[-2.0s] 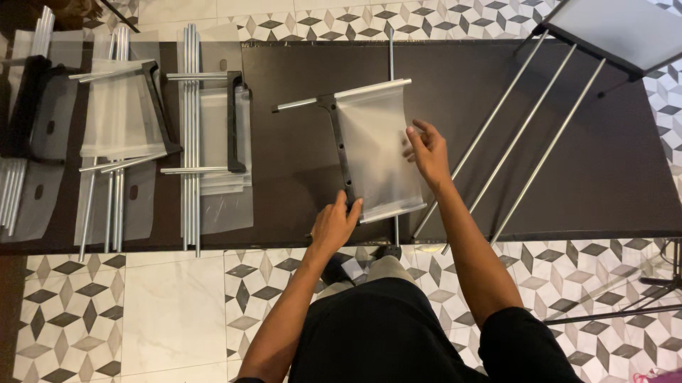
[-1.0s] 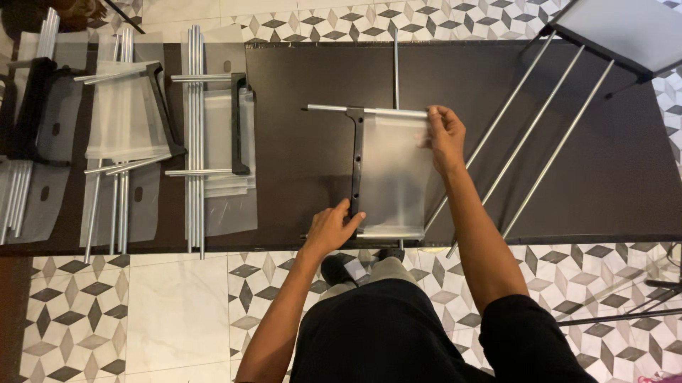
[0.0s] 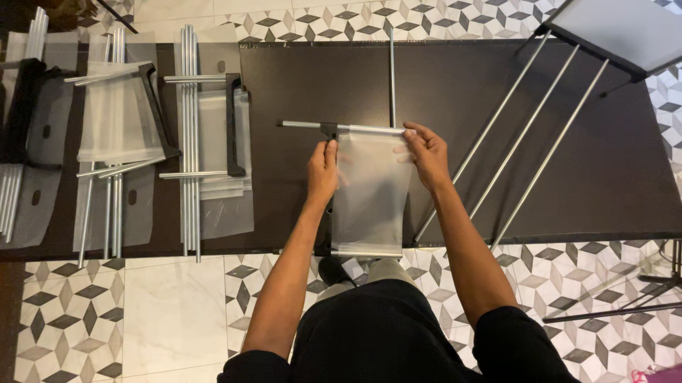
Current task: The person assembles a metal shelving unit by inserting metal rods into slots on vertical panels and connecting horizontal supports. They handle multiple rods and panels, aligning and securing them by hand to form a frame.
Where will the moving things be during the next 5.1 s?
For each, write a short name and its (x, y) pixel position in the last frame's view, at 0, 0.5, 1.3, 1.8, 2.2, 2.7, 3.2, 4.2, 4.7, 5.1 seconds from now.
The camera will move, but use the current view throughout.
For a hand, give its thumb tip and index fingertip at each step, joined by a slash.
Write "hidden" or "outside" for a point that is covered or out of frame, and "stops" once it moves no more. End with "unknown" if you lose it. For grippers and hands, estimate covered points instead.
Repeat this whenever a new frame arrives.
black plastic crossbar with two metal rods: (329, 189) (326, 193) (334, 169) (323, 140) (319, 138) (332, 145) (339, 163) (321, 171) (308, 165) (310, 167)
translucent plastic sleeve sheets: (371, 191) (369, 196) (374, 162) (366, 135) (376, 136) (385, 147) (393, 173) (383, 183) (372, 159) (377, 158)
left hand: (332, 145)/(339, 153) (330, 145)/(338, 154) (332, 146)/(334, 155) (332, 160)/(323, 157) (327, 155)/(316, 153) (337, 167)/(325, 163) (341, 183)/(334, 179) (327, 146)/(331, 160) (308, 139)/(318, 153) (307, 139)/(317, 153)
right hand: (408, 134)/(404, 127) (405, 144)/(405, 134) (400, 174)/(394, 174) (388, 188)/(390, 181) (398, 190)/(397, 195) (409, 162)/(402, 165) (431, 113)/(433, 105) (425, 124)/(418, 123) (402, 176)/(397, 185) (411, 173)/(408, 179)

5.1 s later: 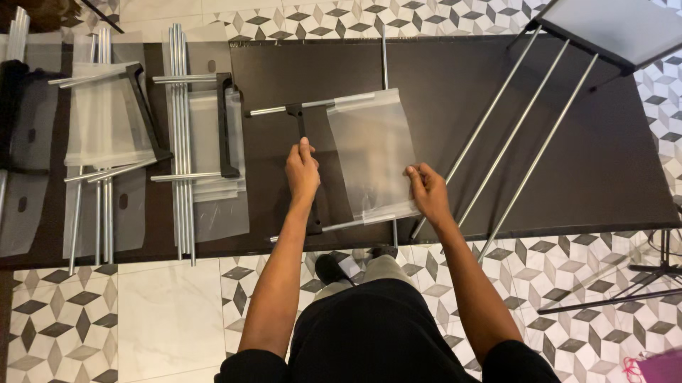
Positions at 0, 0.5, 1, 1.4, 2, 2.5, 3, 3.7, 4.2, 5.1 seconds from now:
black plastic crossbar with two metal rods: (307, 167) (322, 175) (318, 170) (318, 171) (306, 165) (302, 165) (307, 173) (317, 179) (305, 179) (313, 173)
translucent plastic sleeve sheets: (374, 156) (391, 179) (395, 173) (397, 171) (385, 154) (396, 159) (396, 157) (410, 182) (426, 178) (433, 181)
left hand: (304, 138)/(314, 152) (324, 151)/(330, 164) (320, 143)/(327, 157) (319, 144)/(328, 157) (304, 140)/(313, 153) (303, 139)/(310, 152) (303, 147)/(315, 159) (320, 152)/(327, 165) (307, 153)/(314, 166) (308, 150)/(313, 152)
right hand: (409, 171)/(405, 177) (421, 130)/(412, 141) (426, 136)/(418, 143) (425, 146)/(420, 157) (410, 174)/(411, 180) (428, 172)/(426, 177) (430, 172)/(429, 182) (440, 156)/(429, 166) (460, 160)/(447, 168) (464, 159)/(455, 163)

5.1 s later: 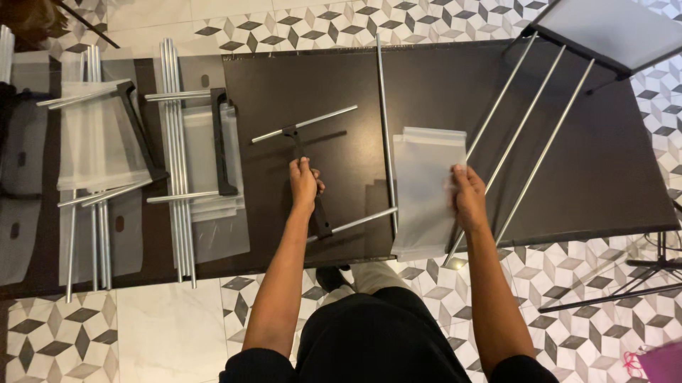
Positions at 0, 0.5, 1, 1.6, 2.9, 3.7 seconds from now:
black plastic crossbar with two metal rods: (309, 181) (330, 170) (349, 147) (355, 149) (360, 147) (362, 158)
translucent plastic sleeve sheets: (428, 193) (429, 164) (435, 150) (410, 129) (349, 76) (349, 76)
left hand: (303, 158)/(308, 160) (315, 160)/(315, 159) (344, 146)/(339, 147) (344, 144)/(345, 152) (328, 128)/(308, 112) (347, 165)/(321, 145)
right hand: (459, 166)/(451, 170) (456, 148)/(447, 151) (457, 139)/(449, 144) (437, 119)/(429, 122) (398, 126)/(411, 120) (401, 134)/(399, 138)

